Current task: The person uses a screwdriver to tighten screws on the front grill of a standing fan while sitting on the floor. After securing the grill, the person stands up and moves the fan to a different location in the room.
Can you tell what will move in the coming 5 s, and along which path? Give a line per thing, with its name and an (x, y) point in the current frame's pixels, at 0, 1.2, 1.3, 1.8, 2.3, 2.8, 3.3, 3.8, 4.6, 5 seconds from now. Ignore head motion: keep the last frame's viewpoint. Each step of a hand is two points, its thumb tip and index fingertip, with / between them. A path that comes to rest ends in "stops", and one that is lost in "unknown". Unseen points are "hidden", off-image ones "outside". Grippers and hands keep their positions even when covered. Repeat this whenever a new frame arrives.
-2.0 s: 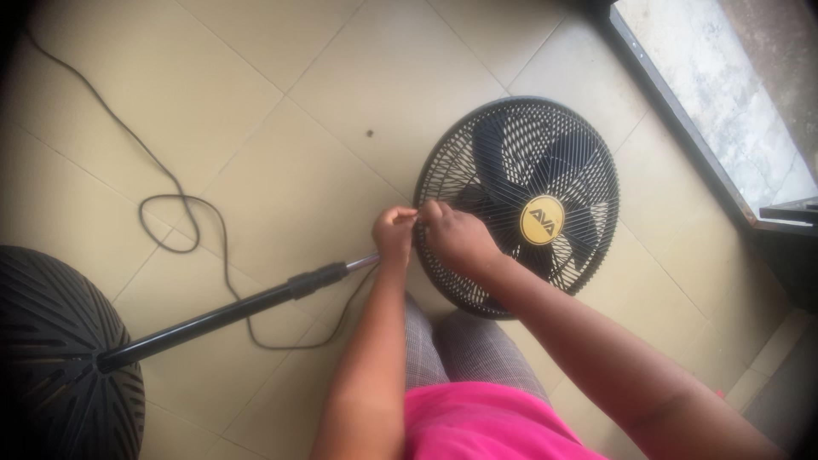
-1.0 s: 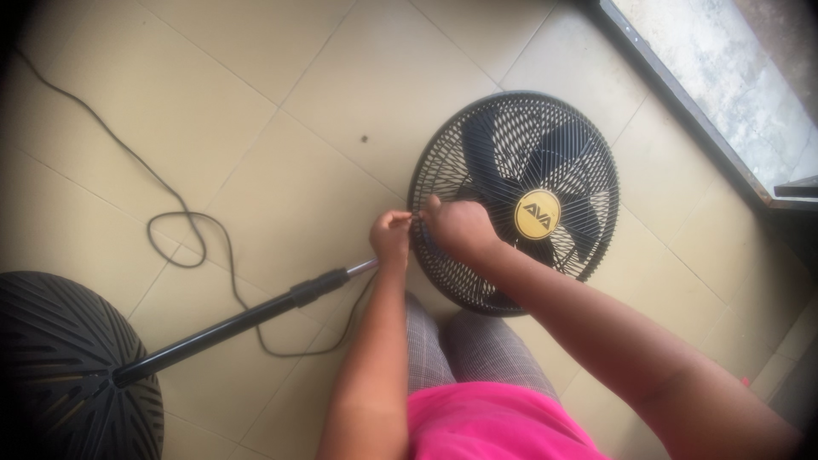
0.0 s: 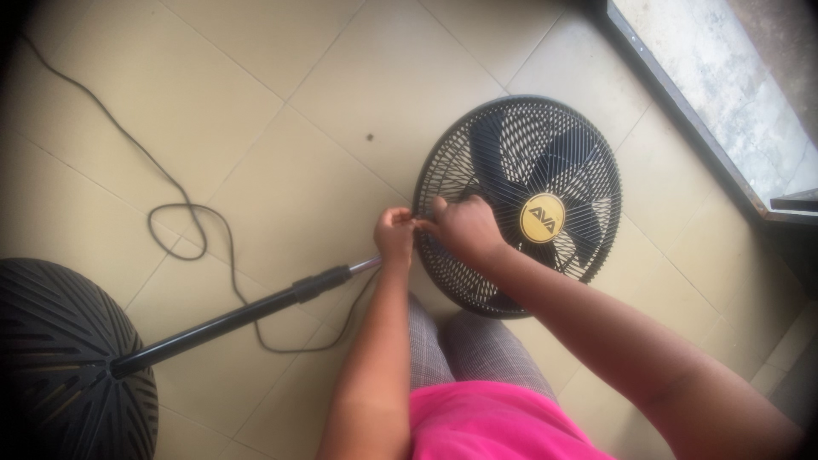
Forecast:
right hand: (426, 230)/(446, 220) (435, 225)/(421, 217) (433, 226)/(429, 220) (428, 231)/(441, 218) (422, 228)/(418, 203) (424, 237)/(439, 220) (422, 228)/(437, 216) (431, 234)/(431, 214) (430, 224)/(448, 220) (434, 212)/(449, 230)

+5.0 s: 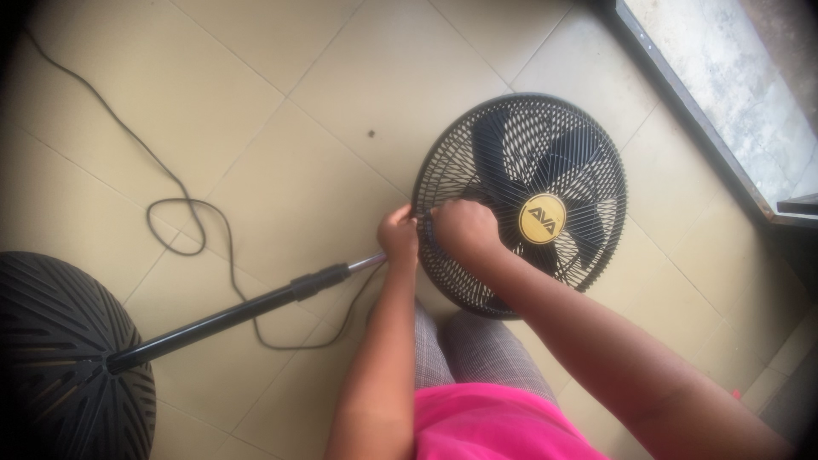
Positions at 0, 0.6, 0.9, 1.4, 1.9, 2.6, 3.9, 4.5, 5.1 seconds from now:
black-handled screwdriver: (429, 218) (462, 221) (588, 245) (789, 329) (662, 259) (508, 154) (543, 161) (594, 208) (586, 207)
small metal screw: hidden hidden (345, 241) hidden hidden (376, 148) (375, 137) stops
left hand: (412, 223)/(408, 207) (391, 223)/(378, 195) (359, 239)/(347, 191) (562, 299)/(554, 240) (461, 215)/(456, 186) (375, 149)/(368, 143) (423, 124)/(420, 115) (479, 104)/(481, 96) (483, 106)/(486, 100)
right hand: (434, 210)/(449, 228) (483, 217)/(475, 220) (625, 257)/(598, 255) (779, 360)/(749, 327) (643, 261)/(646, 260) (520, 145)/(498, 144) (544, 156)/(522, 157) (601, 201)/(579, 194) (588, 200)/(568, 196)

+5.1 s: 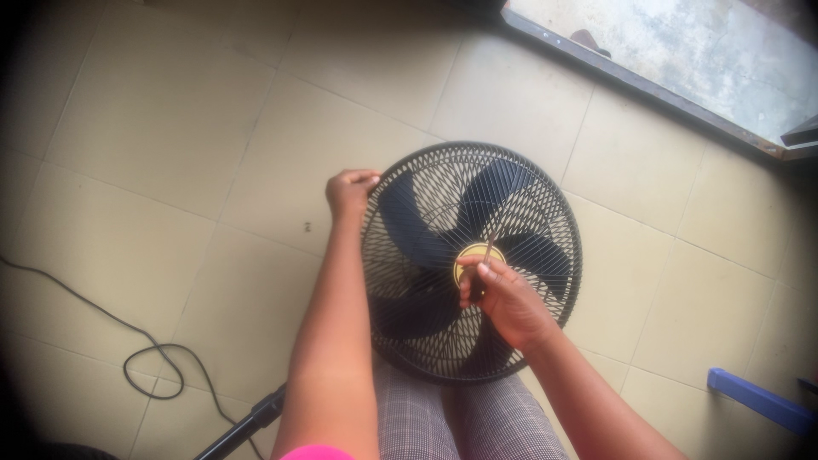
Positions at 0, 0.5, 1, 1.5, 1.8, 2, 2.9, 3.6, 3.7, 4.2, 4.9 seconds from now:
black-handled screwdriver: (482, 271) (481, 270) (481, 268) (482, 266) (481, 266) (462, 251) (399, 180) (386, 179) (388, 179) (386, 169) (379, 174)
right hand: (480, 264)/(461, 264) (479, 266)/(458, 264) (478, 264)/(458, 263) (478, 262)/(459, 262) (478, 259)/(459, 259) (460, 249)/(440, 247) (397, 186)/(400, 180) (388, 178)/(384, 179) (385, 184)/(400, 180) (382, 169)/(391, 165) (368, 184)/(402, 176)

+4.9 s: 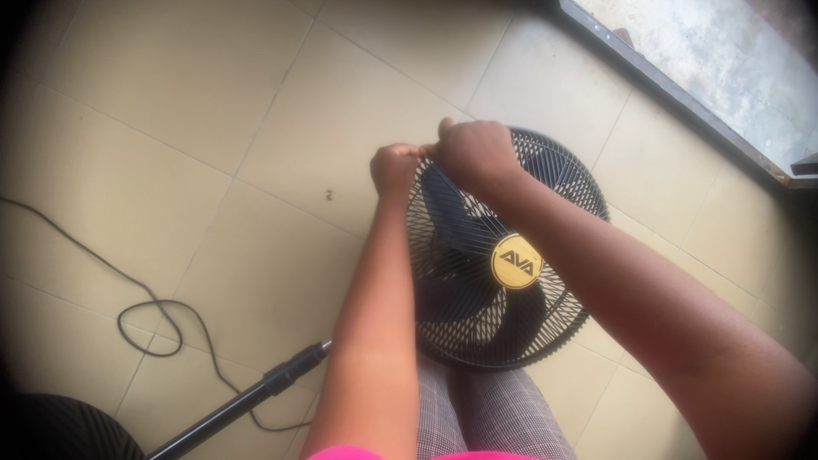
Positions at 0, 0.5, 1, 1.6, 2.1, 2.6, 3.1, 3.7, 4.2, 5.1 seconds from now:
left hand: (414, 153)/(421, 154) (427, 155)/(425, 148) (431, 155)/(429, 153) (428, 155)/(431, 158) (432, 154)/(433, 150) (428, 155)/(428, 156) (431, 152)/(423, 155) stops
right hand: (425, 157)/(460, 154) (421, 135)/(448, 136) (426, 144)/(459, 155) (438, 139)/(445, 142) (432, 142)/(430, 131) (434, 134)/(428, 135) (433, 135)/(425, 114) (433, 141)/(440, 144) (432, 145)/(453, 143) (435, 141)/(443, 132)

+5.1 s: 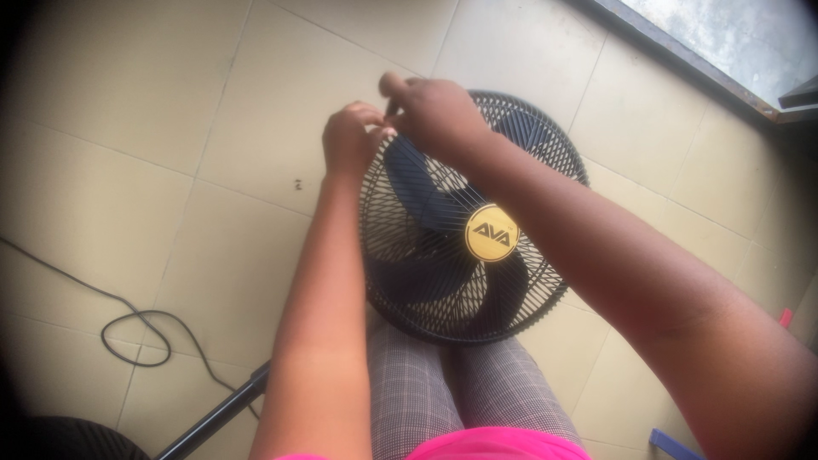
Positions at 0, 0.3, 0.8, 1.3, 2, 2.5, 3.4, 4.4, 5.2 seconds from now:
black-handled screwdriver: (392, 110) (393, 119) (385, 127) (384, 132) (382, 125) (381, 173) (526, 289) (758, 263) (405, 161)
left hand: (392, 127)/(387, 126) (389, 133)/(386, 126) (371, 132)/(375, 131) (369, 129)/(374, 141) (369, 130)/(376, 134) (372, 134)/(379, 127) (450, 258)/(449, 212) (454, 381)/(511, 280) (239, 225)/(252, 211)
right hand: (385, 115)/(392, 105) (392, 113)/(401, 106) (388, 120)/(397, 118) (370, 122)/(410, 142) (364, 117)/(384, 109) (379, 208)/(370, 153) (532, 307)/(531, 282) (805, 285)/(757, 253) (440, 160)/(417, 158)

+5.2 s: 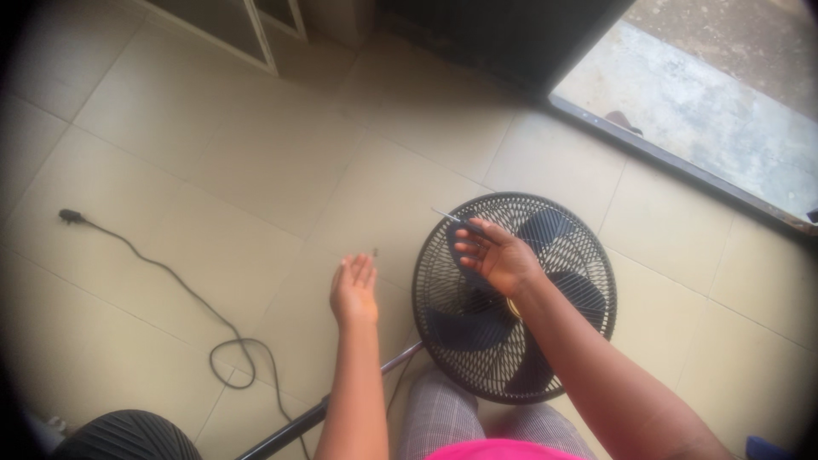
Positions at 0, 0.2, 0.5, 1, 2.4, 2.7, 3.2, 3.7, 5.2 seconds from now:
black standing fan with yellow AVA badge: (514, 298) (514, 298) (514, 298) (514, 298) (514, 298) (514, 298) (514, 298) (518, 303) (475, 315)
black-handled screwdriver: (463, 224) (439, 231) (435, 232) (450, 238) (789, 381) (744, 383) (786, 346) (730, 278) (546, 192)
left hand: (343, 264)/(350, 257) (364, 263)/(361, 260) (376, 257)/(370, 254) (377, 251)/(376, 253) (720, 362)/(711, 357) (675, 367)/(667, 357) (688, 348)/(683, 342) (575, 334)/(578, 324) (599, 264)/(570, 243)
right hand: (486, 224)/(470, 223) (457, 229)/(446, 229) (453, 233)/(444, 231) (465, 237)/(457, 236) (771, 394)/(780, 386) (732, 393)/(740, 386) (761, 347)/(758, 345) (702, 279)/(700, 279) (544, 203)/(543, 202)

